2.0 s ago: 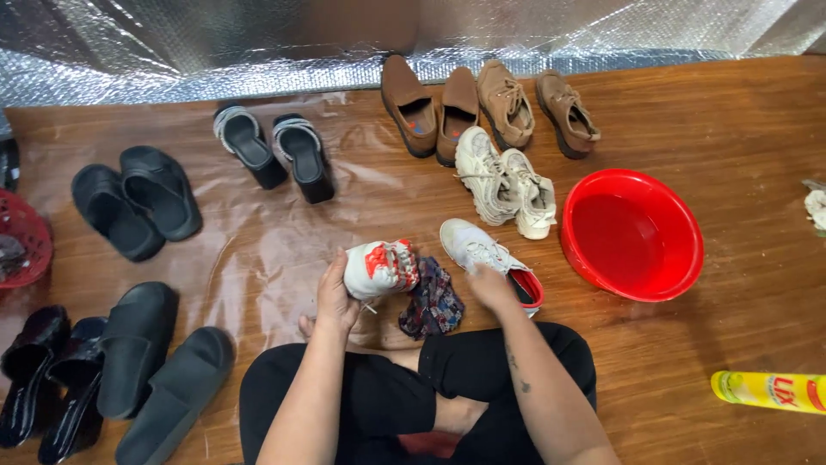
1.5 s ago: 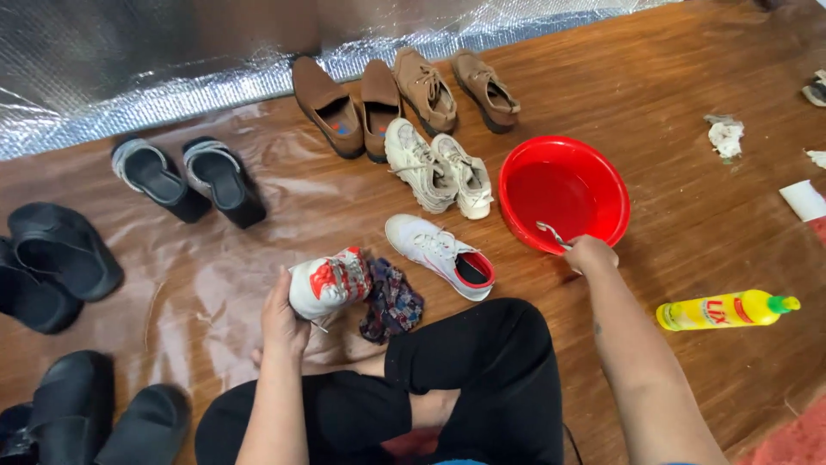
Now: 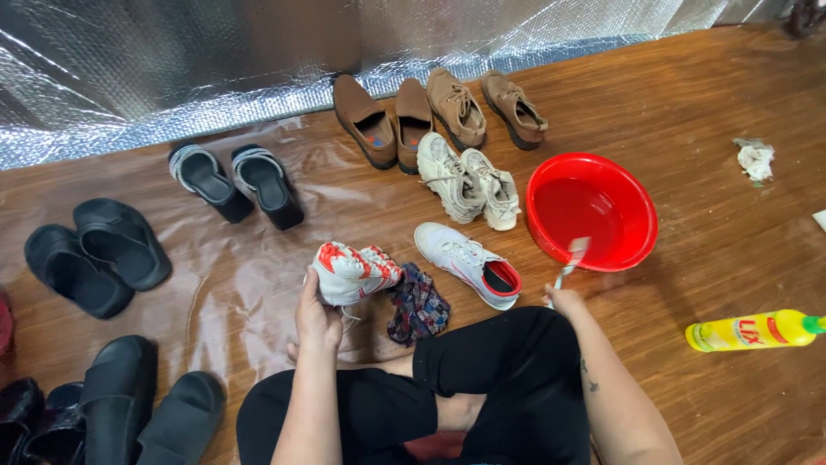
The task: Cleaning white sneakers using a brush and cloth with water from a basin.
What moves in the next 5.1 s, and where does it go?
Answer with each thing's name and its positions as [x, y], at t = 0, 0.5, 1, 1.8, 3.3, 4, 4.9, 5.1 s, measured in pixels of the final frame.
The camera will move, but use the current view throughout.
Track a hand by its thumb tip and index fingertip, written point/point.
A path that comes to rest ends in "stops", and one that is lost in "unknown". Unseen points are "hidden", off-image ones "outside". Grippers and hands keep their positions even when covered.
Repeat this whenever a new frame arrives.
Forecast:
white sneaker with red-patterned sole: [355, 273] [362, 277] [346, 293] [342, 289] [364, 278] [367, 275] stops
toothbrush: [567, 267] [593, 245] [419, 258] [378, 298] [393, 286] [387, 294] [405, 293] [408, 296]
left hand: [309, 259]/[319, 264] [343, 265]/[336, 269] [315, 279]/[306, 277] [299, 270]/[295, 284] [321, 269]/[309, 288] [331, 269]/[314, 292] [347, 274]/[322, 299] [343, 273]/[320, 294]
right hand: [543, 289]/[546, 298] [577, 264]/[573, 271] [427, 286]/[433, 279] [391, 317]/[390, 318] [401, 309]/[393, 290] [402, 312]/[392, 295] [417, 315]/[417, 301] [419, 317]/[418, 300]

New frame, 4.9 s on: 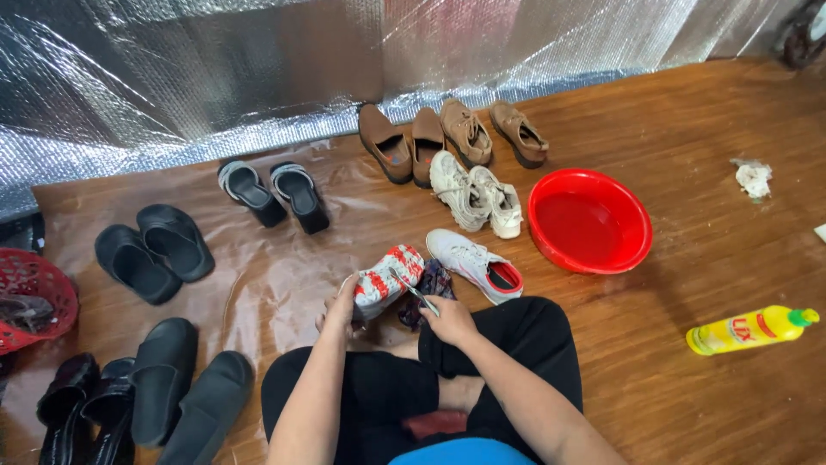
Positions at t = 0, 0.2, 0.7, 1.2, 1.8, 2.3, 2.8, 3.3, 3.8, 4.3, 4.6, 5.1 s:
toothbrush: [414, 292] [417, 294] [417, 294] [405, 291] [391, 306] [403, 296] [423, 280] [415, 282] [412, 284] [425, 277] stops
left hand: [363, 272]/[340, 298] [360, 272]/[338, 295] [349, 279]/[339, 294] [341, 273]/[334, 297] [339, 281]/[324, 315] [338, 278]/[334, 299] [336, 278]/[333, 300] [340, 278]/[334, 303] [342, 277]/[331, 306] [345, 281]/[335, 304] [348, 283]/[339, 301] [357, 297]/[340, 300]
right hand: [425, 311]/[425, 300] [426, 312]/[426, 299] [425, 313]/[426, 305] [420, 307]/[423, 310] [411, 317]/[413, 317] [422, 312]/[402, 293] [435, 303]/[429, 289] [434, 303]/[422, 286] [428, 303]/[419, 289] [439, 302]/[436, 290] [436, 296]/[428, 283] [436, 293]/[432, 284]

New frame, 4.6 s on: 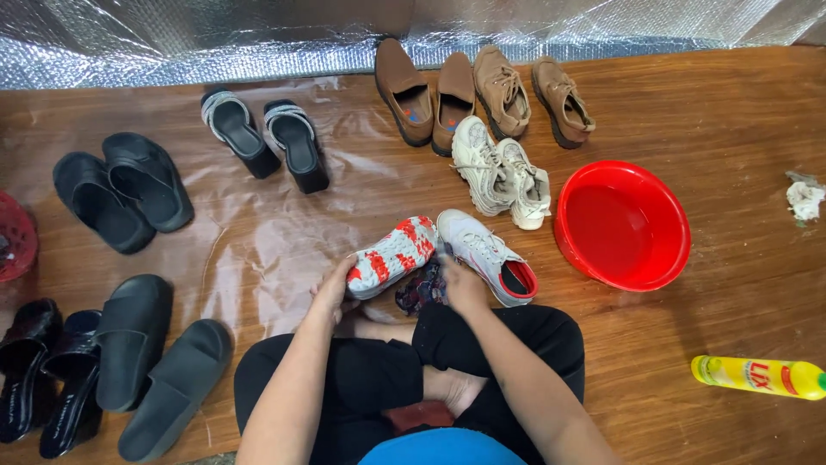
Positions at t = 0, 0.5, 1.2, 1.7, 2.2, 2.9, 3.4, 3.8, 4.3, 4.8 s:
toothbrush: [440, 249] [445, 253] [412, 275] [418, 270] [433, 263] [434, 260] [439, 254] [410, 270] [419, 264] [437, 256]
left hand: [358, 251]/[344, 264] [364, 264]/[345, 261] [377, 282]/[354, 258] [372, 282]/[348, 258] [367, 258]/[353, 262] [358, 254]/[348, 265] [353, 246]/[340, 263] [348, 238]/[319, 276] [360, 253]/[339, 264] [350, 246]/[338, 263]
right hand: [450, 275]/[443, 258] [451, 272]/[448, 259] [429, 292]/[419, 275] [431, 292]/[421, 273] [441, 283]/[435, 265] [438, 276]/[432, 265] [440, 271]/[439, 271] [428, 290]/[416, 272] [433, 283]/[428, 270] [448, 281]/[447, 270]

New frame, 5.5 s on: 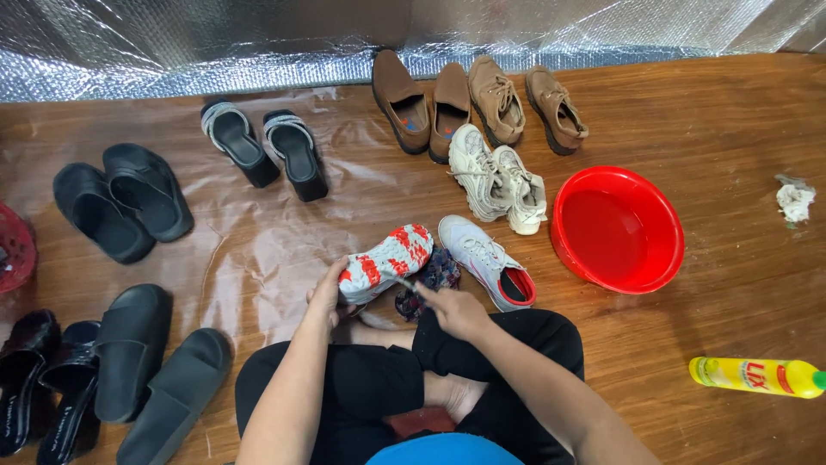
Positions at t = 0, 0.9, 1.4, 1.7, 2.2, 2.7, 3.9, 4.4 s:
toothbrush: [404, 283] [429, 263] [417, 275] [440, 261] [436, 258] [432, 269] [421, 279] [413, 280]
left hand: [349, 252]/[339, 270] [350, 253]/[340, 266] [358, 259]/[341, 273] [366, 261]/[342, 269] [367, 262]/[354, 268] [381, 276]/[357, 267] [374, 266]/[355, 268] [370, 265]/[361, 276]
right hand: [435, 303]/[416, 284] [447, 291]/[439, 269] [437, 297]/[425, 275] [448, 284]/[445, 271] [447, 285]/[443, 268] [440, 285]/[440, 279] [432, 297]/[433, 290] [428, 298]/[424, 292]

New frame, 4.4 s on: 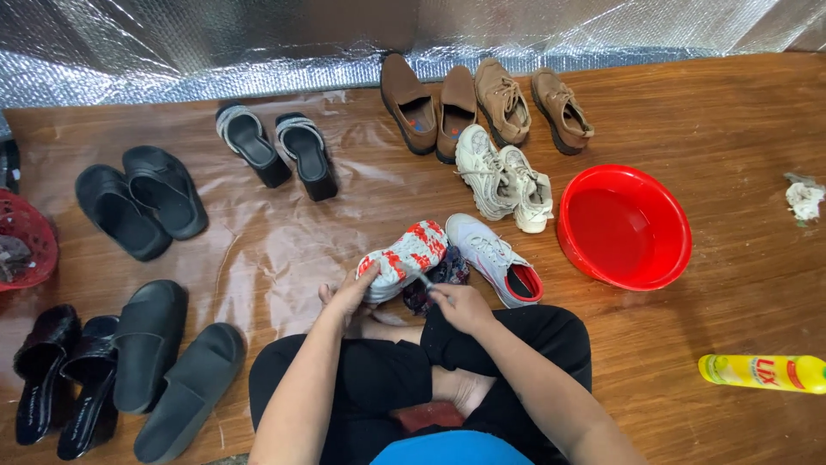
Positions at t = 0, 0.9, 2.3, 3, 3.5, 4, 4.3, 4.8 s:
toothbrush: [421, 276] [455, 256] [421, 274] [452, 258] [439, 260] [448, 253] [445, 255] [453, 253]
left hand: [378, 261]/[370, 273] [365, 252]/[359, 286] [377, 263]/[360, 259] [405, 287]/[376, 261] [402, 284]/[375, 264] [381, 260]/[370, 265] [346, 242]/[359, 264] [357, 246]/[361, 269]
right hand: [435, 293]/[432, 289] [455, 275]/[458, 273] [435, 291]/[433, 281] [451, 272]/[451, 272] [443, 278]/[445, 277] [450, 272]/[450, 272] [447, 271]/[451, 276] [455, 272]/[456, 276]

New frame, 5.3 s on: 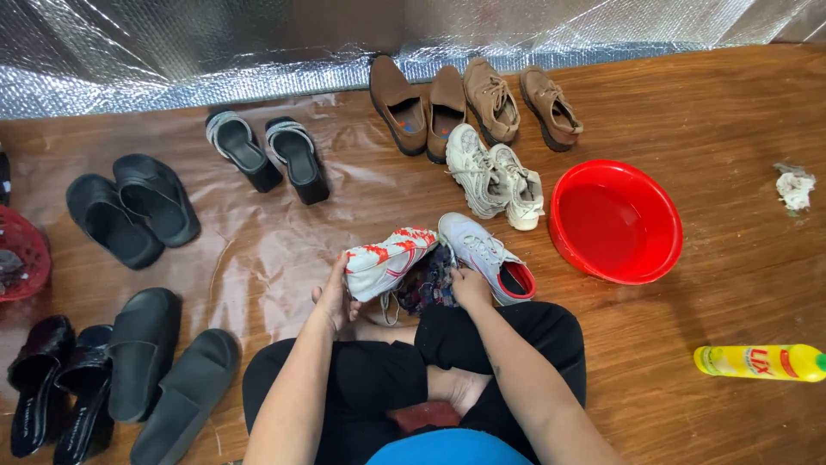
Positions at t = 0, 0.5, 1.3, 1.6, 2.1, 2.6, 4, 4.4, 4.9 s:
white sneaker with red-patterned sole: [388, 262] [391, 261] [382, 261] [386, 264] [385, 266] [381, 265] [388, 281] [380, 270] [370, 277]
toothbrush: [452, 254] [450, 252] [444, 258] [433, 264] [437, 265] [435, 264] [418, 272] [456, 278] [436, 264]
left hand: [344, 245]/[352, 272] [350, 245]/[319, 282] [335, 255]/[319, 286] [352, 256]/[336, 272] [353, 261]/[336, 276] [349, 260]/[333, 275] [379, 294]/[369, 272] [373, 274]/[344, 264] [348, 288]/[349, 263]
right hand: [454, 270]/[455, 273] [453, 268]/[452, 275] [449, 272]/[448, 275] [440, 277]/[441, 277] [444, 275]/[443, 278] [443, 277]/[444, 278] [400, 313]/[412, 268] [449, 286]/[452, 279] [444, 294]/[443, 285]

